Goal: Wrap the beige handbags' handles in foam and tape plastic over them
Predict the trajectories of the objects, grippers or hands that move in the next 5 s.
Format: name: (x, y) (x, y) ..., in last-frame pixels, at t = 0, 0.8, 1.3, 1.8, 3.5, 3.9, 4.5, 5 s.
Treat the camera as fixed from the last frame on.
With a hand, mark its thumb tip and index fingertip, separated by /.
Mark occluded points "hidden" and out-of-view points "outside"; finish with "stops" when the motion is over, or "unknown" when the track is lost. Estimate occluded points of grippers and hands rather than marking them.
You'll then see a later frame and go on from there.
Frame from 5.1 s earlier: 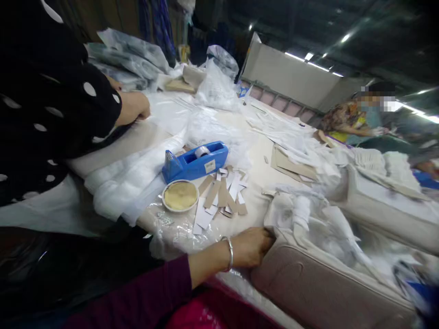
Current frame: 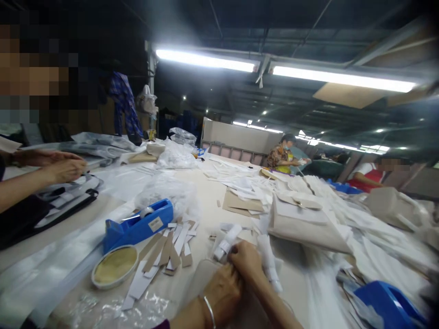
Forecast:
beige handbag with wrapped handles: (237, 294) (235, 298) (243, 306) (242, 307) hidden (238, 274) (243, 300) (245, 308)
white paper strip: hidden hidden hidden hidden hidden (251, 203) (318, 316) (274, 288)

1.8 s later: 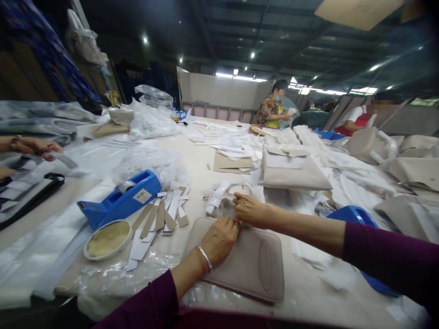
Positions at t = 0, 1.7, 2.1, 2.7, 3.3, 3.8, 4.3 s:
beige handbag with wrapped handles: (237, 249) hidden (232, 225) (237, 244) (240, 250) (238, 248) (236, 254)
white paper strip: hidden hidden (240, 160) (301, 242) (264, 230) (257, 228) (252, 231)

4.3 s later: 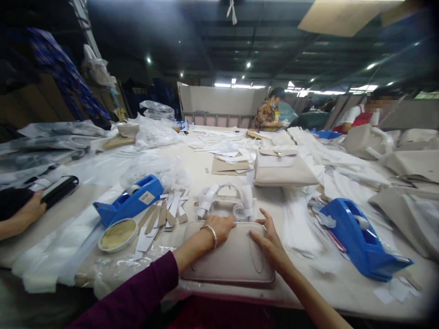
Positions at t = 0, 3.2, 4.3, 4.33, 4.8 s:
beige handbag with wrapped handles: (228, 243) (222, 239) (223, 234) (224, 235) (224, 239)
left hand: (235, 223)/(231, 224) (228, 196)/(233, 196) stops
right hand: (253, 229)/(261, 210) (328, 243)/(321, 246) (308, 196)/(313, 198) (308, 196)/(313, 197) (305, 201)/(311, 207)

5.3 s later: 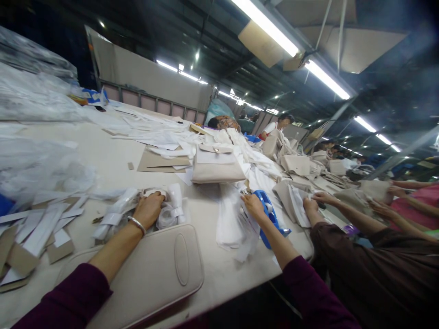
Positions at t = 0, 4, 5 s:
long translucent foam strip: (239, 224) outside (144, 202)
left hand: (156, 202)/(163, 204) (149, 198)/(151, 196) (130, 181)/(137, 184)
right hand: (241, 197)/(242, 200) outside (149, 209)/(147, 213)

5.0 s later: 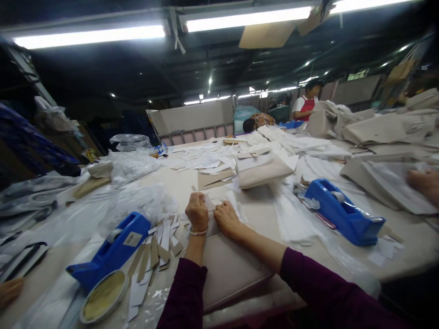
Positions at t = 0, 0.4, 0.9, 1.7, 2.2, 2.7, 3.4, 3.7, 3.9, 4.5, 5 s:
beige handbag with wrapped handles: (226, 260) (226, 261) (234, 259) (236, 256) (236, 257) (236, 257) (227, 259) (228, 257) (227, 257) (224, 256) (221, 255)
long translucent foam strip: (211, 210) (214, 210) (212, 218) (217, 246) (218, 253) (220, 257) (218, 258) (219, 256) (219, 256) (219, 262) (222, 266)
left hand: (199, 197)/(204, 198) (209, 205)/(213, 208) (206, 214)/(209, 212) (206, 216)/(212, 216) (206, 218)/(212, 216) (205, 218)/(211, 216) (214, 236)/(218, 227) (218, 228)/(219, 220) (217, 228)/(220, 219) (215, 258)/(227, 248) (221, 277)/(226, 258)
right hand: (215, 215)/(215, 218) (218, 209)/(214, 202) (210, 216)/(213, 220) (219, 258)/(214, 266) (220, 274)/(224, 280) (221, 287)/(226, 289) (226, 298)/(215, 287) (227, 292)/(215, 284) (227, 290)/(215, 280) (225, 295)/(217, 292) outside/(260, 318)

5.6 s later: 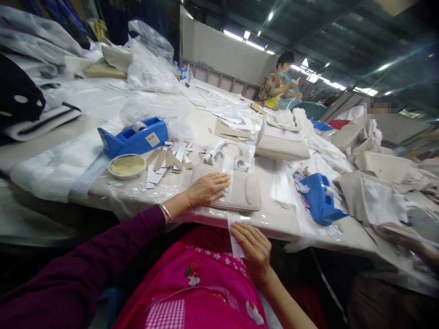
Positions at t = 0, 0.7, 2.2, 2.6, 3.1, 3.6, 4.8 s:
long translucent foam strip: (227, 187) (224, 184) (231, 182) (231, 177) (235, 180) (229, 181) (230, 180)
piece of clear tape: hidden hidden hidden (341, 196) (352, 215) hidden (227, 169)
left hand: (224, 195)/(232, 184) (224, 194)/(231, 182) (223, 188)/(235, 180) (220, 187)/(236, 180) (223, 187)/(239, 180) (224, 190)/(233, 181) (225, 190)/(231, 181)
right hand: (241, 240)/(230, 232) (226, 216)/(215, 213) (318, 174)/(314, 171) (349, 199)/(344, 198) (354, 214)/(353, 217) (310, 201)/(309, 206) (225, 169)/(227, 164)

